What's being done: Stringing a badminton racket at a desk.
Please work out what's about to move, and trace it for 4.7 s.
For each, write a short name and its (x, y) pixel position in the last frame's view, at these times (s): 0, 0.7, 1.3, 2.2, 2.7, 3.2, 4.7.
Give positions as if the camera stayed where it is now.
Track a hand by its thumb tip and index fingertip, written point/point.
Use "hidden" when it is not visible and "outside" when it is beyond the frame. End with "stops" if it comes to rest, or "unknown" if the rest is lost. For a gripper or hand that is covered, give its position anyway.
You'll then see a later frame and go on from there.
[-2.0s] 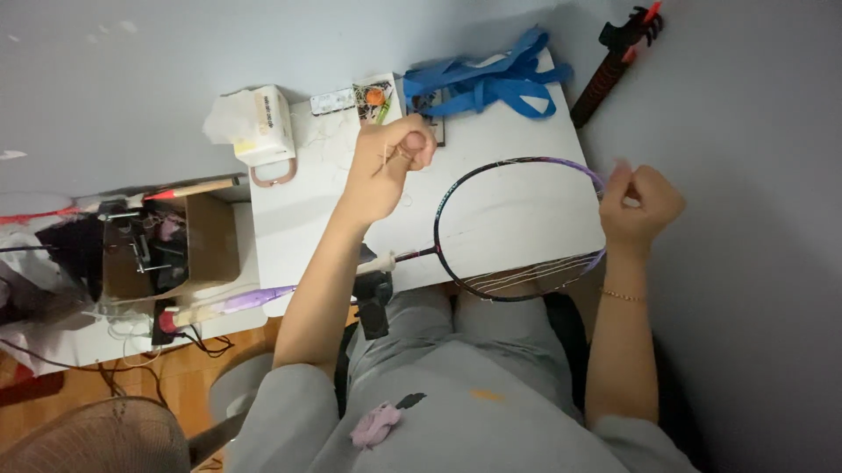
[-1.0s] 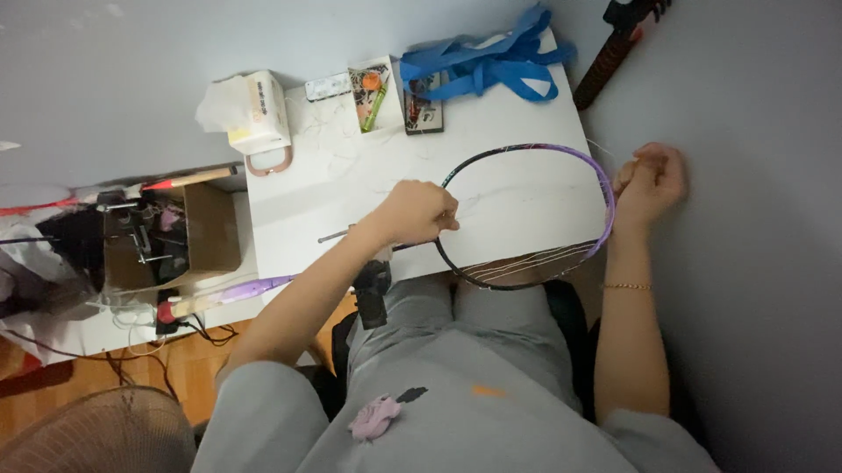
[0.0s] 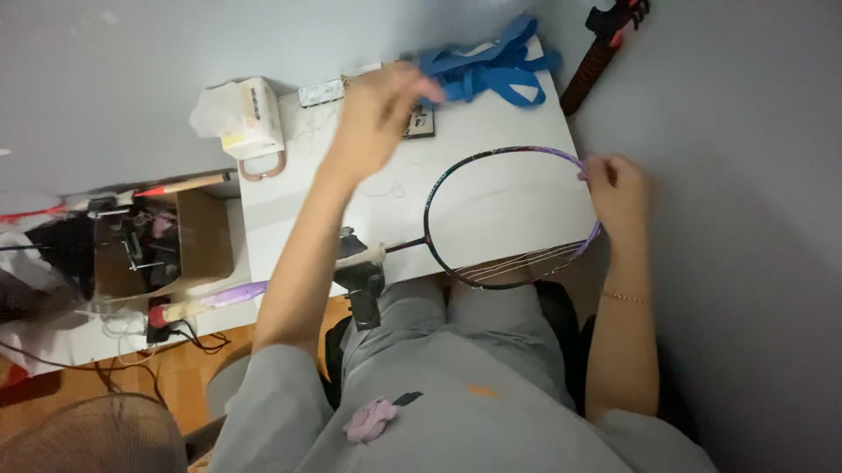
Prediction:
thin white racket string: (507, 131) (445, 118) (474, 144) (480, 149) (496, 170) (454, 235) (439, 233)
left hand: (421, 82)/(430, 97) (223, 81)/(243, 94) (352, 132)/(369, 141) (428, 230)/(430, 212) (425, 235)/(425, 223) (426, 237)/(426, 240) (403, 253)/(425, 248)
right hand: (591, 160)/(585, 164) (656, 138)/(649, 143) (599, 155)/(594, 159) (542, 8)/outside (587, 107)/(584, 102) (471, 236)/(472, 225) (446, 226)/(449, 221)

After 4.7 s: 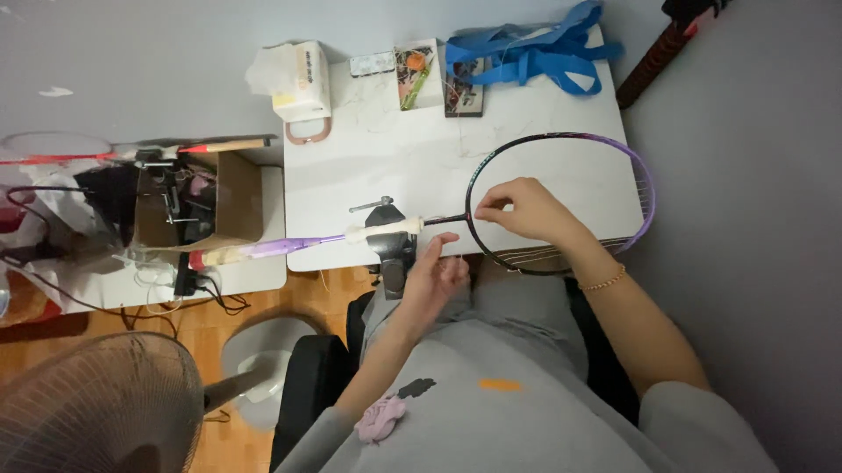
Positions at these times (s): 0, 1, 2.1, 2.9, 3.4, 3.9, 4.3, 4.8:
thin white racket string: (471, 223) (448, 305) (454, 280) (460, 305) (452, 320) (457, 288) (470, 296) (460, 312)
left hand: (433, 240)/(454, 237) (401, 308)/(429, 313) (436, 311)/(446, 306) (448, 346)/(454, 350) (448, 262)/(458, 259) (439, 306)/(452, 280) (458, 325)/(469, 331) (456, 250)/(477, 250)
right hand: (479, 217)/(482, 212) (448, 273)/(430, 265) (462, 244)/(443, 237) (468, 269)/(449, 254) (469, 398)/(444, 408) (477, 308)/(451, 305) (485, 283)/(466, 255) (490, 343)/(473, 343)

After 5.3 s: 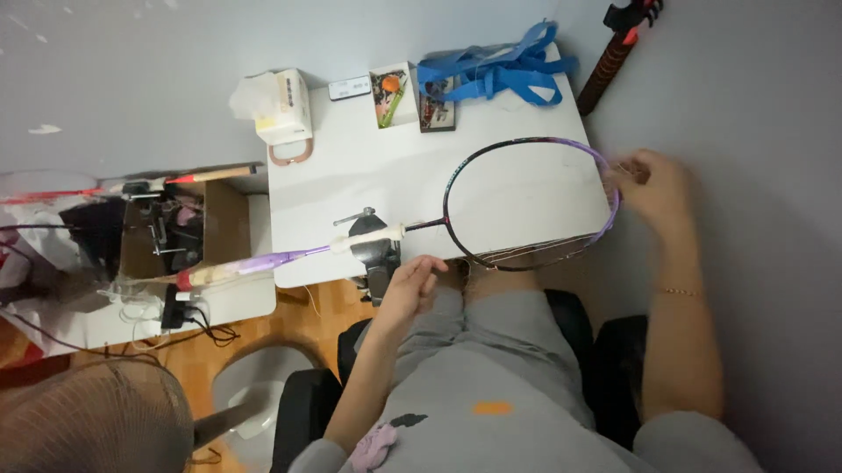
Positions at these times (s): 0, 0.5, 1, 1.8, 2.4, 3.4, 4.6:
thin white racket string: (533, 223) (535, 225) (548, 207) (638, 173) (600, 166) (576, 167) (592, 175)
left hand: (427, 260)/(443, 272) (426, 267)/(436, 283) (429, 268)/(440, 283) (613, 172)/(619, 160) (574, 169)/(571, 161) (556, 171)/(555, 164) (548, 180)/(554, 179)
right hand: (604, 170)/(608, 159) (609, 152)/(628, 121) (673, 142)/(667, 150) (690, 155)/(684, 164) (617, 183)/(632, 149) (588, 180)/(603, 182) (636, 158)/(635, 163)

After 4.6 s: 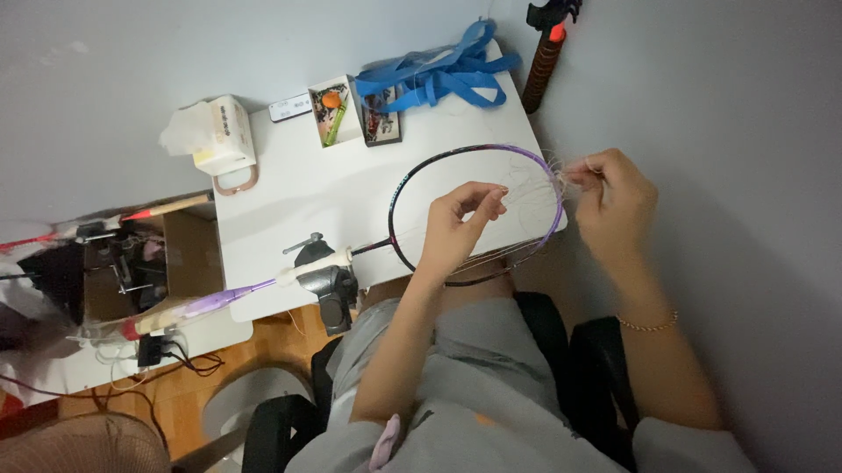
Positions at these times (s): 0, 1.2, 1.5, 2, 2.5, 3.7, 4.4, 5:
thin white racket string: (539, 187) (509, 189) (505, 190) (503, 189) (509, 193) (415, 277) (401, 313) (427, 346)
left hand: (497, 195)/(505, 192) (498, 201)/(506, 202) (501, 205)/(507, 200) (503, 210)/(501, 203) (502, 210)/(504, 205) (403, 262)/(406, 253) (406, 341)/(417, 326) (425, 398)/(438, 409)
right hand: (581, 167)/(580, 172) (512, 196)/(523, 191) (503, 205)/(513, 194) (511, 197)/(515, 194) (528, 181)/(516, 189) (419, 280)/(420, 273) (399, 355)/(394, 357) (407, 310)/(389, 294)

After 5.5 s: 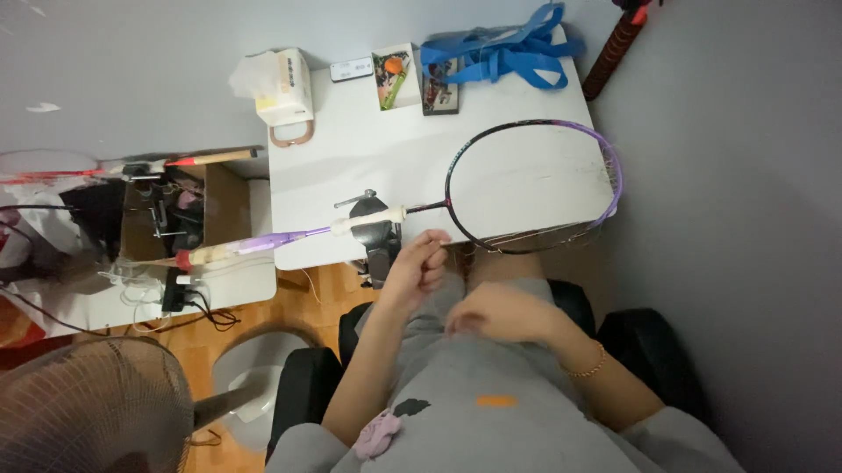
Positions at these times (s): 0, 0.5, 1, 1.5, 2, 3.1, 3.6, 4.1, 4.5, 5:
thin white racket string: (454, 286) (452, 264) (454, 263) (475, 291) (466, 257) (607, 170) (621, 136) (616, 139) (604, 147) (602, 153)
left hand: (434, 242)/(443, 243) (446, 294)/(442, 306) (446, 297)/(443, 306) (481, 364)/(479, 371) (515, 326)/(510, 324) (468, 227)/(448, 211) (608, 160)/(612, 145) (587, 165)/(589, 158) (582, 167)/(584, 161) (578, 166)/(571, 155)
right hand: (461, 328)/(452, 333) (604, 147)/(624, 130) (770, 59)/(778, 55) (476, 253)/(494, 245) (478, 260)/(469, 258) (645, 134)/(638, 138) (629, 151)/(622, 149) (619, 154)/(616, 150) (604, 161)/(613, 152) (597, 170)/(606, 163)

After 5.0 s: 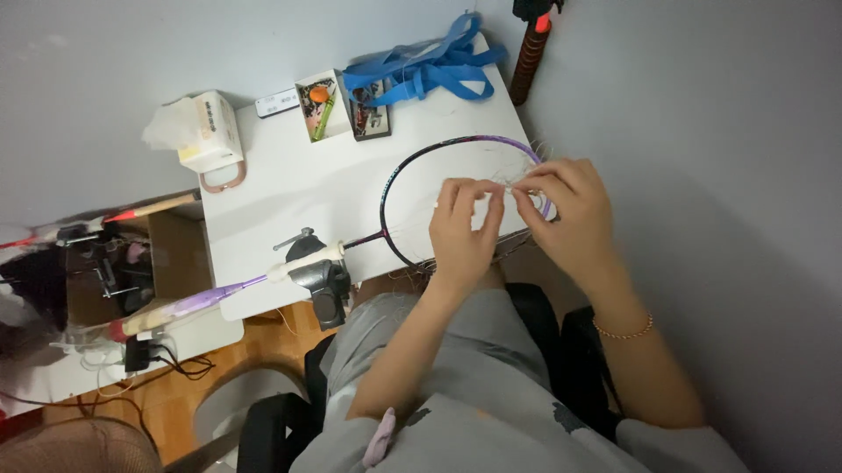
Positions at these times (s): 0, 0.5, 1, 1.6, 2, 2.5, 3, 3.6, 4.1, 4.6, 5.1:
thin white racket string: (518, 177) (510, 182) (505, 185) (501, 192) (496, 196) (517, 194) (557, 192) (557, 152) (540, 123) (527, 66) (481, 100)
left hand: (498, 192)/(489, 183) (506, 201)/(500, 183) (497, 198)/(491, 189) (492, 201)/(489, 194) (486, 205)/(478, 196) (504, 211)/(506, 179) (510, 183)/(518, 173) (537, 152)/(541, 146) (453, 89)/(458, 90) (502, 83)/(504, 69) (453, 94)/(448, 97)
right hand: (517, 194)/(524, 188) (512, 197)/(517, 193) (503, 202)/(510, 198) (501, 204)/(505, 197) (500, 205)/(504, 198) (527, 188)/(524, 187) (707, 172)/(713, 170) (547, 181)/(605, 113) (727, 144)/(721, 155) (569, 102)/(570, 44) (511, 104)/(525, 100)

